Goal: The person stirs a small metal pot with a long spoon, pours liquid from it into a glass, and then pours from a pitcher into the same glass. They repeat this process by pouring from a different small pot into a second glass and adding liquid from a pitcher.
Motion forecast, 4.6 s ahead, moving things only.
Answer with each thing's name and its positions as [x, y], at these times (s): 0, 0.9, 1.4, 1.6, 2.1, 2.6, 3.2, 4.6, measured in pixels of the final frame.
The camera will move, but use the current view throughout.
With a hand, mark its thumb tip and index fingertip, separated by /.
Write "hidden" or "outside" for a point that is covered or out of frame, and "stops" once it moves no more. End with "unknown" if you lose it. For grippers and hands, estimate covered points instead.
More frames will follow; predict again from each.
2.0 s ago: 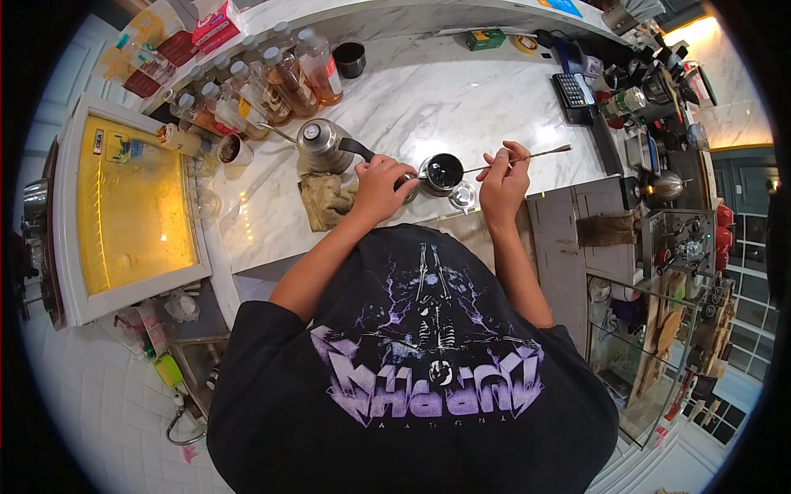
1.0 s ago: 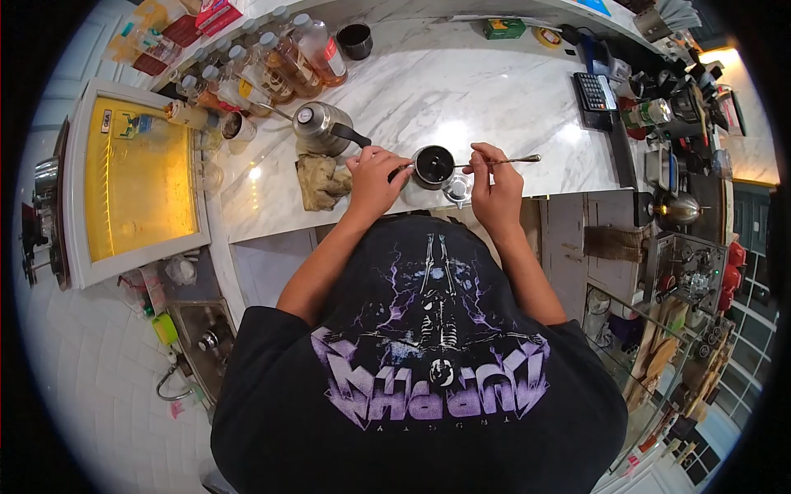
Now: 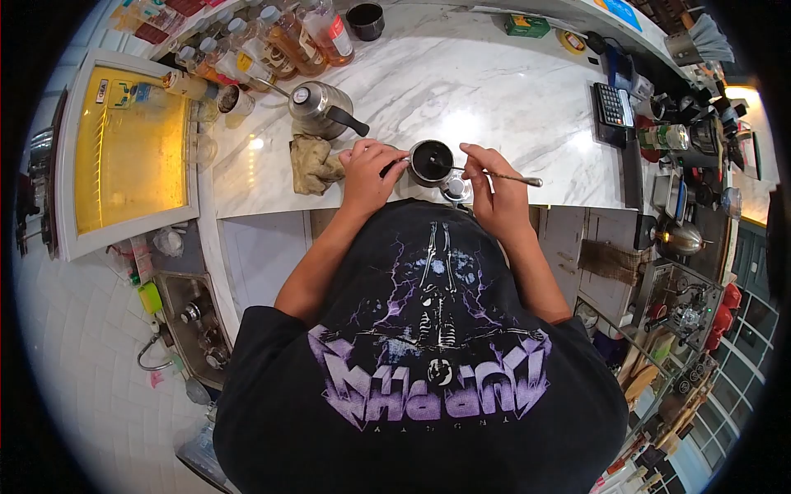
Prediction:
long metal bar spoon: [486, 173] [478, 170] [467, 181] [473, 179] [495, 185] [496, 176] [498, 181] [505, 184]
right hand: [469, 167]/[464, 146] [455, 163]/[454, 142] [445, 179]/[441, 161] [452, 173]/[451, 152] [472, 180]/[475, 149] [482, 170]/[483, 144] [483, 174]/[483, 149] [497, 176]/[491, 158]

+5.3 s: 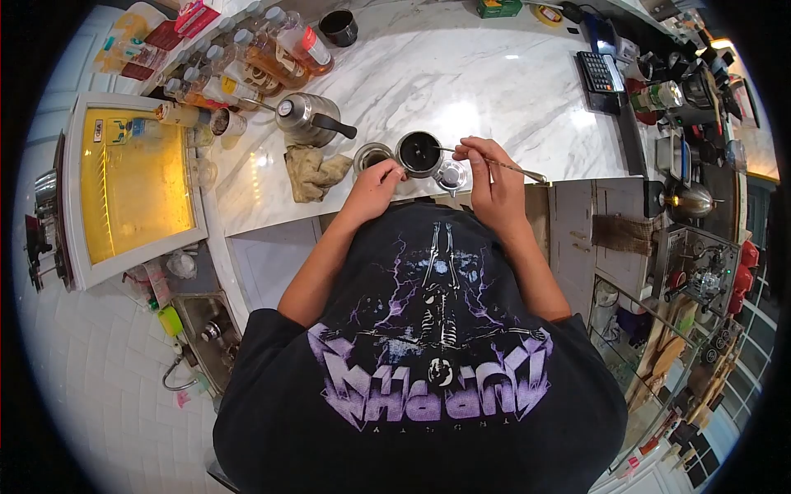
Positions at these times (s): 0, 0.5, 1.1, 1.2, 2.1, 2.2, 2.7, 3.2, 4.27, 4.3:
long metal bar spoon: [486, 159] [494, 145] [493, 135] [492, 134] [496, 151] [495, 154] [494, 156] [494, 143] [505, 130] [504, 130]
perforated metal filter press disc: hidden hidden [420, 154] [419, 155] [422, 149] [422, 148] [425, 146] [421, 146] [428, 141] [429, 141]
left hand: [400, 172]/[401, 179] [401, 171]/[404, 178] [402, 174]/[403, 173] [402, 174]/[403, 173] [370, 203]/[371, 192] [365, 213]/[366, 202] [417, 222]/[417, 204] [443, 218]/[453, 188] [460, 202]/[461, 191] [462, 202]/[462, 191]
right hand: [471, 153]/[463, 140] [498, 135]/[486, 129] [500, 121]/[488, 119] [498, 120]/[487, 119] [528, 143]/[517, 138] [529, 147]/[519, 141] [529, 153]/[520, 148] [528, 133]/[516, 130] [543, 116]/[529, 115] [544, 117]/[529, 115]

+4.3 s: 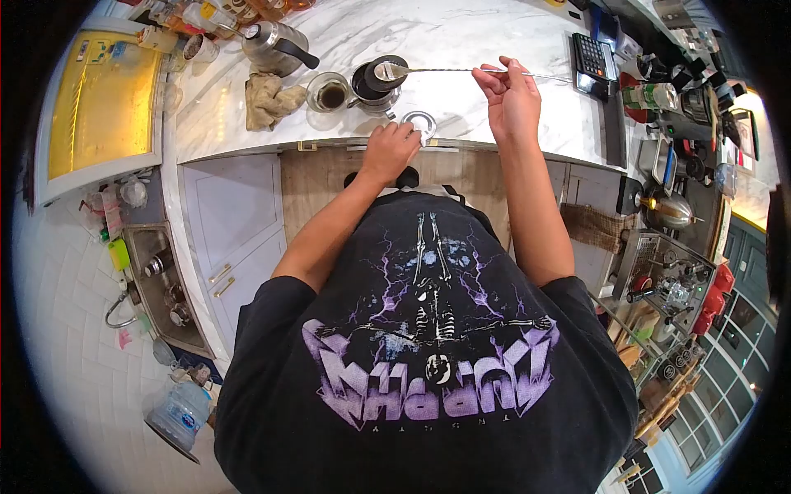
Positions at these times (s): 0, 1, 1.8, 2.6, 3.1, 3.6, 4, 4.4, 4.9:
long metal bar spoon: [470, 70] [499, 89] [489, 116] [499, 121] [524, 112] [440, 83] [403, 101] [383, 125] [370, 122]
perforated metal filter press disc: [387, 73] [422, 86] [424, 123] stops
left hand: [416, 147]/[418, 135] [414, 126]/[407, 127] [391, 129]/[389, 126] [379, 134]/[379, 131] [360, 143]/[354, 136] [347, 110]/[342, 99] [350, 110]/[352, 105] [351, 108]/[357, 109] [351, 111]/[355, 112]
right hand: [516, 63]/[500, 61] [543, 83]/[529, 80] [511, 105]/[501, 104] [524, 114]/[512, 111] [553, 113]/[541, 106] [439, 80]/[432, 73] [400, 100]/[394, 88] [382, 128]/[376, 111] [369, 130]/[362, 115]

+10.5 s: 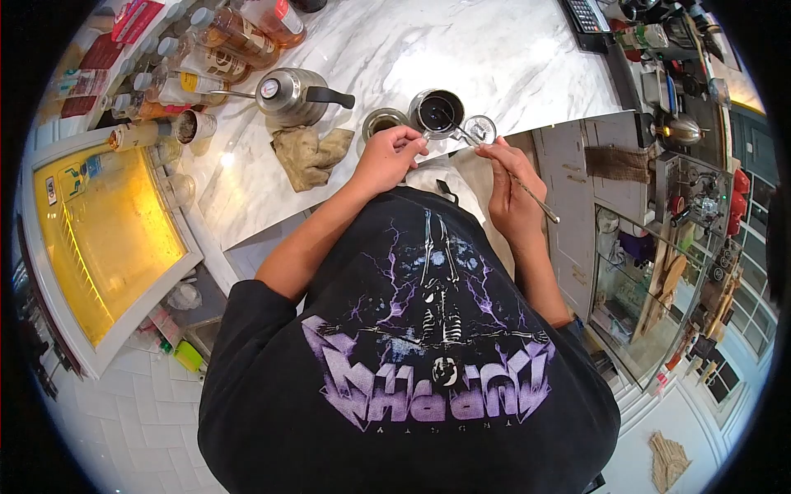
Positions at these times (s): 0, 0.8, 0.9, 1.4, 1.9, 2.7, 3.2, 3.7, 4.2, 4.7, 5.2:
long metal bar spoon: [494, 158] [497, 151] [499, 148] [505, 137] [508, 143] [502, 153] [516, 147] [552, 138] [575, 136] [577, 148] [579, 144]
left hand: [423, 144]/[423, 146] [423, 144]/[423, 145] [423, 144]/[423, 145] [423, 143]/[422, 146] [423, 143]/[422, 145] [423, 143]/[422, 145] [423, 143]/[422, 143] [392, 160]/[384, 142] [455, 170]/[450, 164] [492, 134]/[474, 136] [483, 133]/[472, 134]
right hand: [491, 157]/[486, 149] [494, 151]/[489, 140] [495, 150]/[490, 138] [500, 136]/[493, 119] [504, 140]/[497, 123] [494, 153]/[489, 138] [511, 145]/[506, 129] [581, 147]/[573, 126] [606, 146]/[603, 129] [598, 151]/[592, 141] [597, 145]/[590, 135]

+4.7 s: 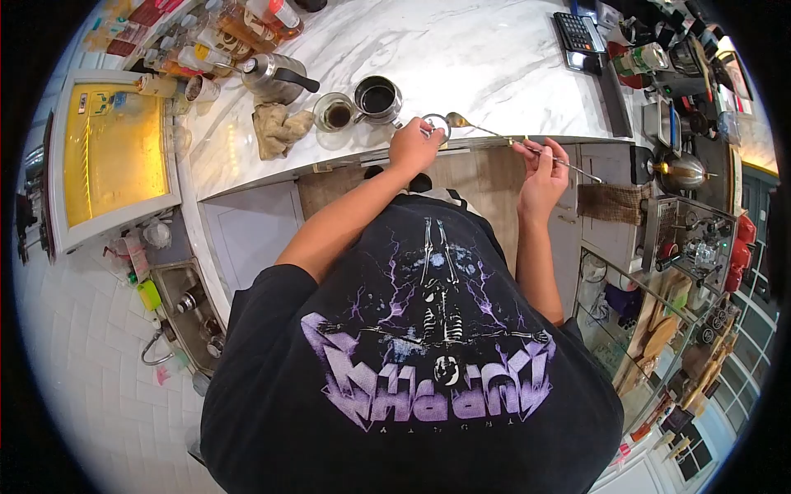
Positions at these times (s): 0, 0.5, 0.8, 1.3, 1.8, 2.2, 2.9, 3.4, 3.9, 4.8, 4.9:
long metal bar spoon: [524, 144] [529, 143] [533, 142] [537, 114] [507, 98] [512, 105] [452, 86] [458, 71] [455, 71] [507, 131] [507, 132]
small metal coffee filter pot: [377, 98] [377, 98] [377, 98] [377, 98] [377, 98] [377, 98] [378, 96] [376, 83] [375, 90] [439, 127] [437, 128]
perforated metal filter press disc: [435, 128] [434, 127] [439, 122] [396, 97] [377, 97] [376, 99] [376, 99] [377, 89] [375, 96] [438, 130] [436, 130]
left hand: [442, 131]/[426, 133] [435, 130]/[426, 131] [439, 124]/[431, 126] [392, 104]/[381, 102] [373, 95]/[364, 93] [378, 94]/[365, 85] [356, 110]/[361, 119] [350, 97]/[354, 110] [348, 102]/[354, 113] [425, 145]/[426, 153] [425, 145]/[428, 152]
right hand: [548, 149]/[544, 139] [550, 145]/[544, 135] [553, 144]/[547, 133] [568, 120]/[562, 108] [540, 100]/[532, 88] [544, 106]/[535, 95] [454, 78]/[447, 67] [467, 59]/[457, 46] [465, 56]/[454, 45] [525, 126]/[518, 117] [522, 128]/[516, 118]

